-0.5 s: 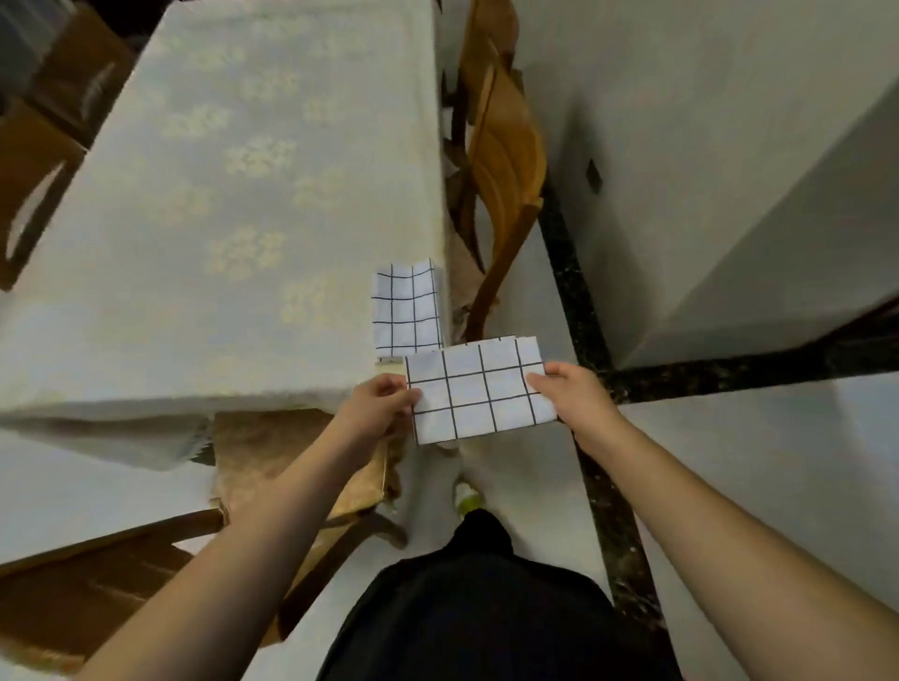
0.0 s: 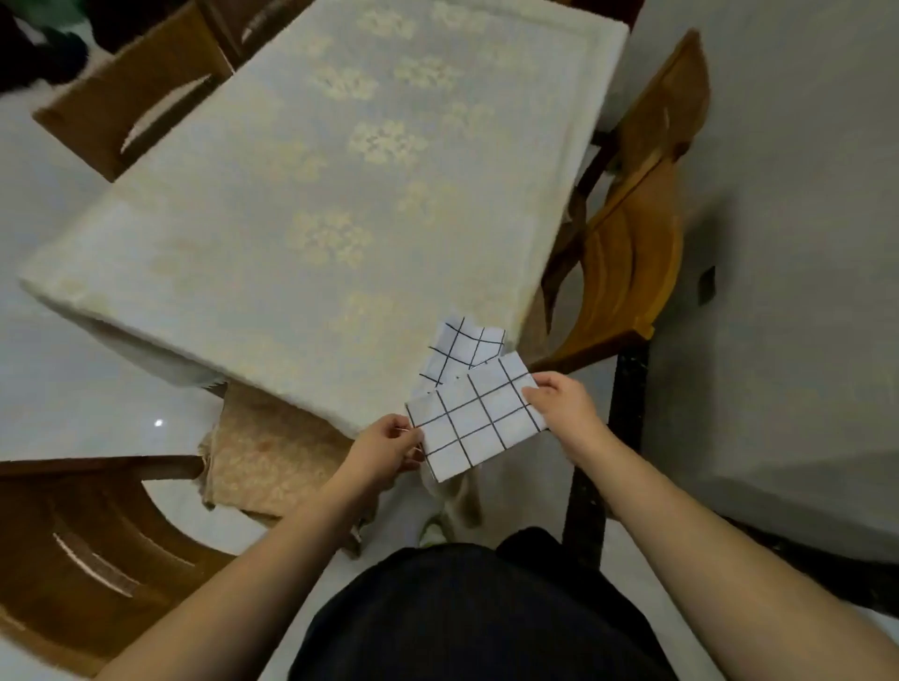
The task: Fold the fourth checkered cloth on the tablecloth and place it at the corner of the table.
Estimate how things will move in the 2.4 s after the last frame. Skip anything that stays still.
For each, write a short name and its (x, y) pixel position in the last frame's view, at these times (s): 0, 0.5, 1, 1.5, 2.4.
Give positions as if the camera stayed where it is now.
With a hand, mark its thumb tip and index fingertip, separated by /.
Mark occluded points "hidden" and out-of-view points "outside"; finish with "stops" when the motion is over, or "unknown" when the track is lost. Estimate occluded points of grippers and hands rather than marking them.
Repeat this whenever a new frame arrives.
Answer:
folded white checkered cloth: (476, 416) (468, 369) (460, 374) (461, 370) (462, 378)
left hand: (421, 432)/(418, 435) (437, 414)/(433, 420) (426, 421)/(407, 419) (465, 420)/(426, 402) (430, 397)/(397, 376)
right hand: (525, 388)/(522, 379) (485, 324)/(484, 320) (473, 334)/(468, 322) (455, 390)/(430, 366) (462, 337)/(448, 321)

